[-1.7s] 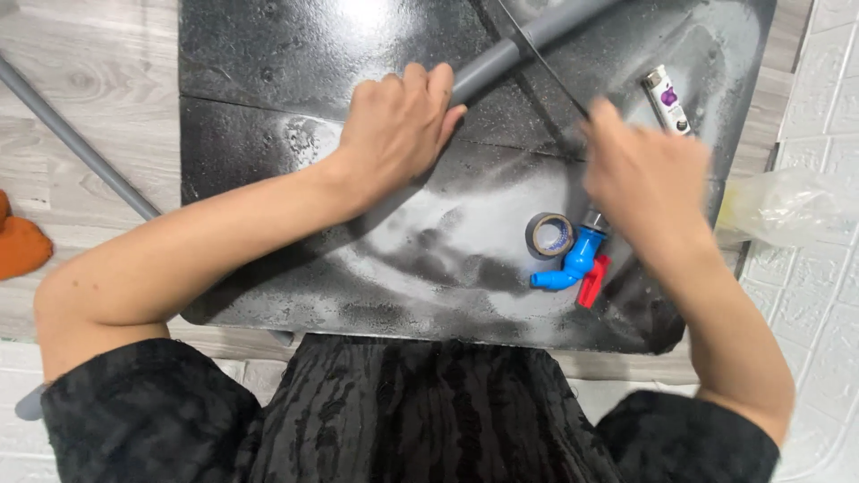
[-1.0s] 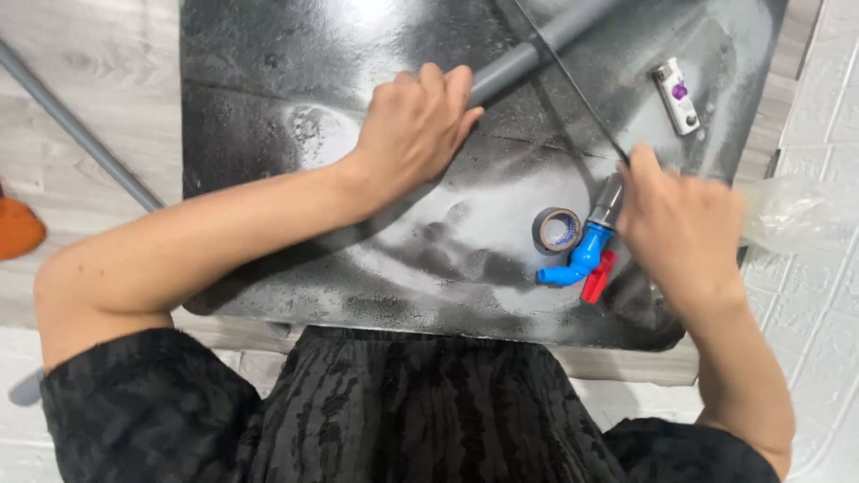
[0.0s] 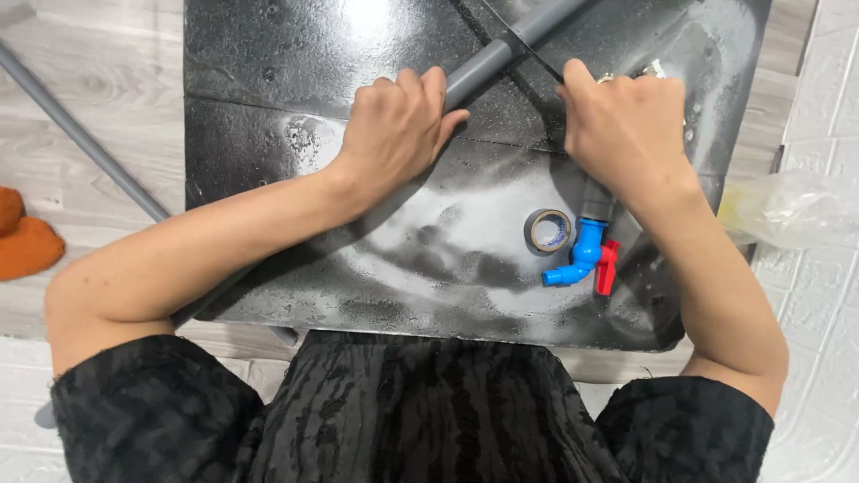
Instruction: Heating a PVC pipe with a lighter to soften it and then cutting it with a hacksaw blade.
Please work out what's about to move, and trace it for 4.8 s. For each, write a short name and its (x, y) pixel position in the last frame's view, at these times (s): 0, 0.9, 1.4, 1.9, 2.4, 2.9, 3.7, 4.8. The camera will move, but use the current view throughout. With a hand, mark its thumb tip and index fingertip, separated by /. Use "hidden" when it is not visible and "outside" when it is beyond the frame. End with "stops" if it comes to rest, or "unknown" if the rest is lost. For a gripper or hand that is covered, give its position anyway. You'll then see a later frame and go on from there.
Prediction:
long gray PVC pipe: (463, 83) (227, 141) (243, 80) (254, 100) (250, 119) (252, 87) (210, 145) (237, 110)
short gray PVC pipe: hidden hidden hidden hidden (697, 159) (693, 206) (742, 163) (703, 173)
hacksaw blade with black taped handle: (521, 43) (805, 36) (714, 67) (592, 40) stops
left hand: (468, 112)/(419, 102) (402, 81)/(364, 55) (404, 66)/(384, 43) (425, 75)/(424, 43) (399, 84)/(435, 59) (397, 72)/(471, 68) (429, 137)/(414, 117) (450, 122)/(392, 94)
right hand: (574, 87)/(593, 104) (764, 120)/(747, 137) (714, 127)/(715, 125) (639, 103)/(739, 53) (625, 139)/(660, 132) (604, 188)/(648, 177) (706, 140)/(675, 123) (608, 180)/(656, 101)

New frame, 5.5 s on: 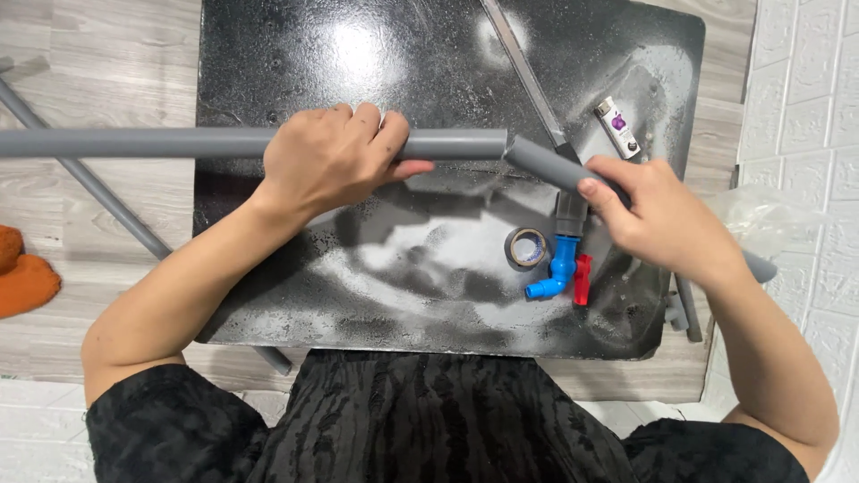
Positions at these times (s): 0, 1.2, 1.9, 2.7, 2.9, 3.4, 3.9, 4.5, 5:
long gray PVC pipe: (242, 142) (242, 139) (239, 157) (243, 188) (244, 167) (241, 139) (242, 148) (232, 132) (231, 135)
short gray PVC pipe: (642, 208) (603, 231) (655, 198) (668, 163) (660, 200) (600, 215) (634, 190) (637, 222) (648, 192)
left hand: (434, 167)/(377, 131) (425, 172)/(374, 126) (429, 173)/(372, 146) (427, 166)/(382, 140) (438, 171)/(382, 140) (433, 157)/(377, 120) (431, 159)/(377, 127) (412, 145)/(373, 119) (392, 116)/(357, 97)
right hand: (584, 183)/(595, 210) (560, 202)/(582, 240) (554, 189)/(610, 178) (596, 149)/(615, 116) (562, 180)/(621, 192) (558, 191)/(567, 196) (581, 174)/(586, 158) (553, 189)/(559, 175) (601, 190)/(627, 157)

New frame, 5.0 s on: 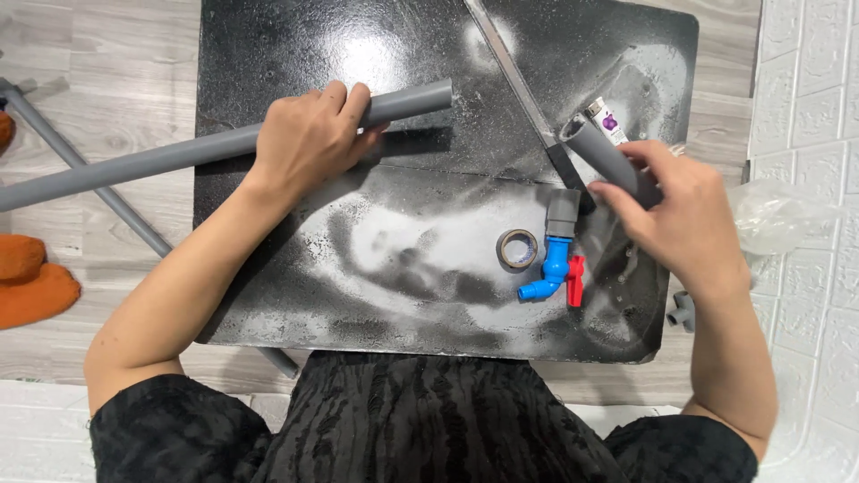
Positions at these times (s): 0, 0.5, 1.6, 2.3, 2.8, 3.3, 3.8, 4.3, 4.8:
long gray PVC pipe: (225, 145) hidden (260, 357) stops
short gray PVC pipe: (642, 190) (680, 210) (630, 30) (401, 120) (375, 64) (395, 84) (367, 139) (350, 132) (350, 140)
hacksaw blade with black taped handle: (521, 91) (521, 91) (521, 91) (527, 105) (525, 99) (546, 93) (537, 83) (502, 113) (487, 113)
left hand: (387, 122)/(351, 105) outside (376, 4)/outside (412, 141)/(395, 97) (367, 85)/(353, 62) (384, 102)/(389, 71) (405, 120)/(382, 118) (397, 120)/(374, 100) (409, 122)/(377, 105)
right hand: (595, 189)/(620, 156) (612, 183)/(633, 151) outside (564, 168)/(573, 159) (563, 175)/(579, 168) (605, 151)/(609, 143) (595, 170)/(595, 179) (537, 183)/(552, 195) (512, 184)/(531, 198)

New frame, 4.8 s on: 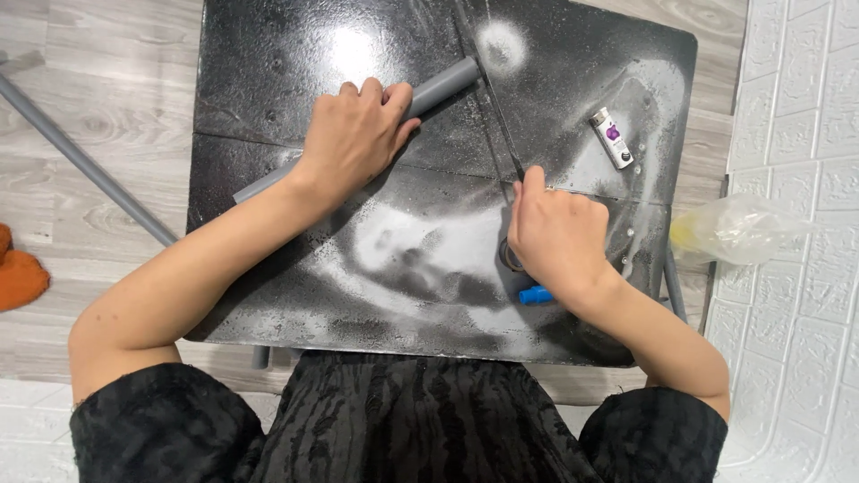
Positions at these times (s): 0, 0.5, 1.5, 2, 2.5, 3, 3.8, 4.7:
hacksaw blade with black taped handle: (497, 114) (488, 84) (488, 77) (494, 81) (496, 87) (504, 110) (497, 104) (485, 138)
right hand: (519, 187)/(537, 201) (508, 145)/(523, 160) (512, 131)/(526, 140) (517, 132)/(532, 143) (519, 138)/(533, 143) (527, 174)/(540, 171) (521, 176)/(535, 178) (510, 224)/(522, 226)

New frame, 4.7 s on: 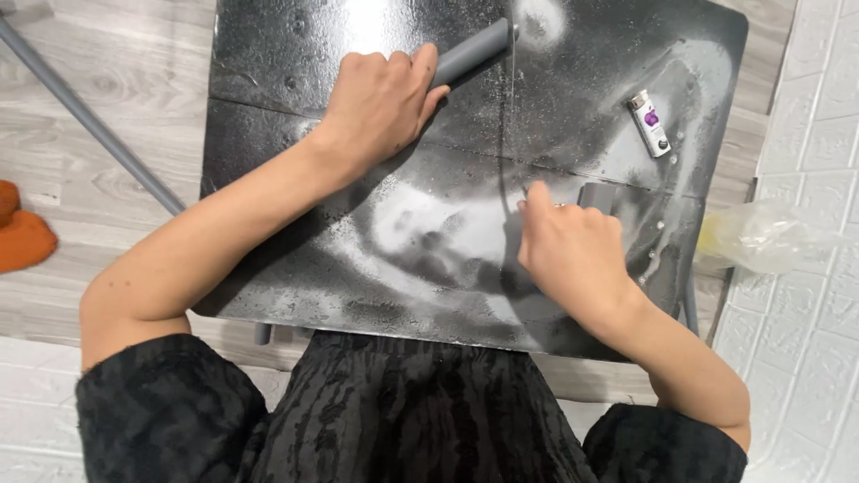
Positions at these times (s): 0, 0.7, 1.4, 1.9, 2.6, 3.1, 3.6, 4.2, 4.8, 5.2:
hacksaw blade with black taped handle: (515, 121) (524, 53) (522, 56) (519, 49) (529, 83) (517, 51) (512, 37) (523, 77) (533, 116) (515, 59)
right hand: (534, 214)/(548, 217) (538, 113)/(555, 125) (536, 114)/(550, 121) (529, 95)/(545, 109) (541, 146)/(557, 154) (528, 111)/(547, 122) (525, 98)/(541, 107) (538, 145)/(553, 156) (557, 195)/(574, 203) (526, 117)/(542, 125)

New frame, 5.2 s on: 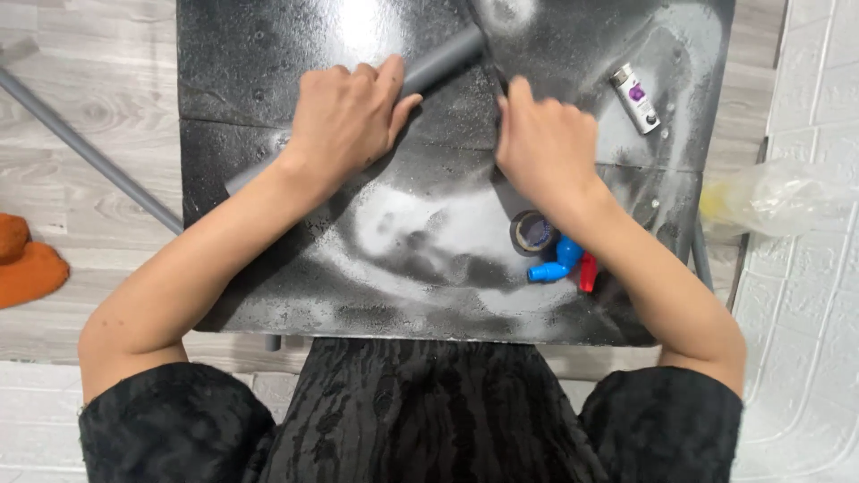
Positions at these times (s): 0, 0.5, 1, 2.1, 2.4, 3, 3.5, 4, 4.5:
short gray PVC pipe: (356, 115) (356, 117) (358, 118) (359, 121) (357, 120) (355, 120) (358, 122) (357, 123) (358, 133)
hacksaw blade with black taped handle: (487, 46) (484, 41) (489, 46) (497, 68) (517, 112) (517, 114) (507, 89) (492, 62) (486, 69)
left hand: (420, 95)/(377, 87) (418, 95)/(379, 82) (418, 97)/(380, 88) (421, 104)/(381, 94) (418, 97)/(377, 91) (417, 95)/(374, 91) (418, 100)/(377, 95) (420, 105)/(377, 96) (419, 113)/(399, 84)
right hand: (506, 105)/(523, 111) (506, 98)/(524, 109) (513, 108)/(530, 117) (518, 123)/(533, 122) (548, 191)/(563, 182) (549, 193)/(564, 187) (530, 147)/(546, 145) (510, 111)/(530, 122) (505, 127)/(520, 138)

